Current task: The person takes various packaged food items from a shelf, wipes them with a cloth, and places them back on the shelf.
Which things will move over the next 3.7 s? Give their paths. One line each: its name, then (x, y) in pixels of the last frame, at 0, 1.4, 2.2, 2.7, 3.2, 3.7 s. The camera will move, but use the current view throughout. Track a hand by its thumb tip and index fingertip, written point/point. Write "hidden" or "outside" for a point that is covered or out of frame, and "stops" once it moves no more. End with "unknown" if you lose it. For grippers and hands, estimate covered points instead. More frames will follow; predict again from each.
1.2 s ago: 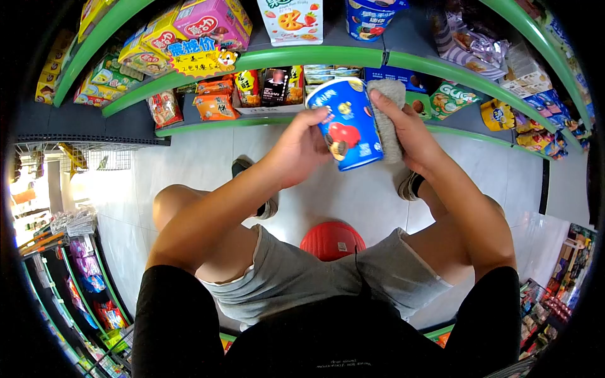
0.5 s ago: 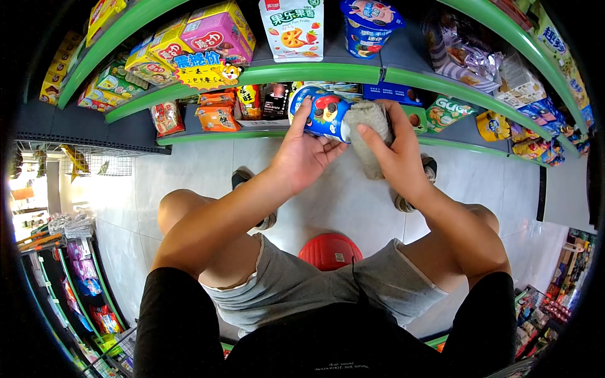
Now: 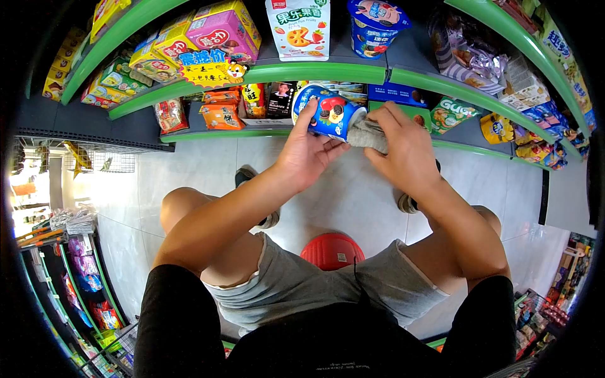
blue mini Oreo cup: (328, 113) (367, 104) (427, 35) (407, 24) hidden hidden
grey cleaning cloth: (369, 134) (389, 163) (422, 85) (410, 65) (404, 62) (402, 58)
left hand: (312, 97)/(335, 110) (368, 136)/(349, 87) (385, 81)/(352, 31) (390, 64)/(358, 19) (388, 61)/(358, 16) unknown
right hand: (373, 150)/(374, 121) (363, 152)/(376, 116) (416, 51)/(444, 40) (397, 33)/(408, 23) (395, 30)/(398, 21) (382, 24)/(378, 13)

